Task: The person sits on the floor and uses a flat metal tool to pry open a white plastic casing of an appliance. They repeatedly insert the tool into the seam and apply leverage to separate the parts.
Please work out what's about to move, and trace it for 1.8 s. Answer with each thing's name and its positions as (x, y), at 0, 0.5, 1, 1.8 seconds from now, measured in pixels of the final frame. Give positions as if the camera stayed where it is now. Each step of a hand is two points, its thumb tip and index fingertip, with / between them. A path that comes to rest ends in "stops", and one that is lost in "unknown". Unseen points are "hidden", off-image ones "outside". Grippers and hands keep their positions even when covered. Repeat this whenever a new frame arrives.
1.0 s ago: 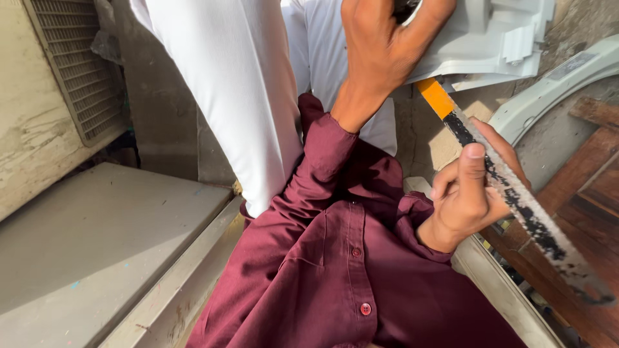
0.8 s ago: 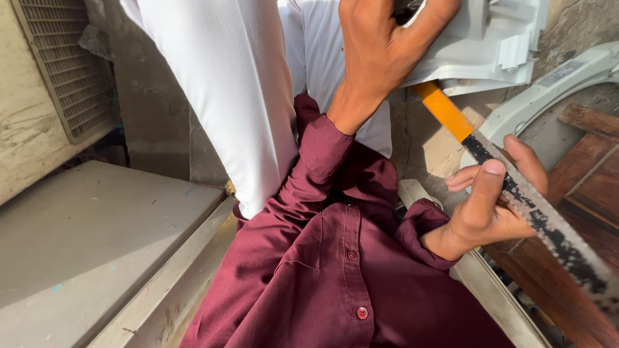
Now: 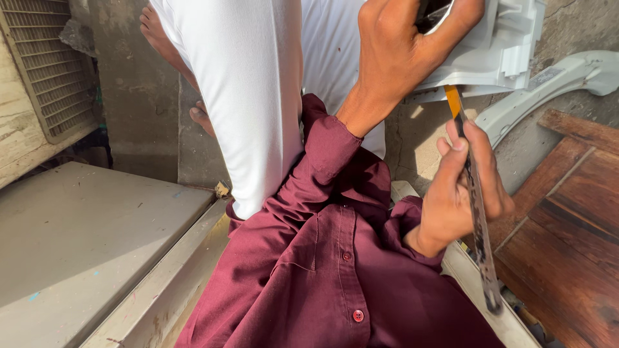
orange and black hacksaw blade: (474, 193) (465, 201) (455, 211) (465, 185)
white plastic appliance casing: (474, 41) (475, 38) (481, 41) (469, 16)
right hand: (475, 141)/(482, 124) (453, 146)/(458, 133) (451, 154)/(444, 132) (446, 131)/(455, 114)

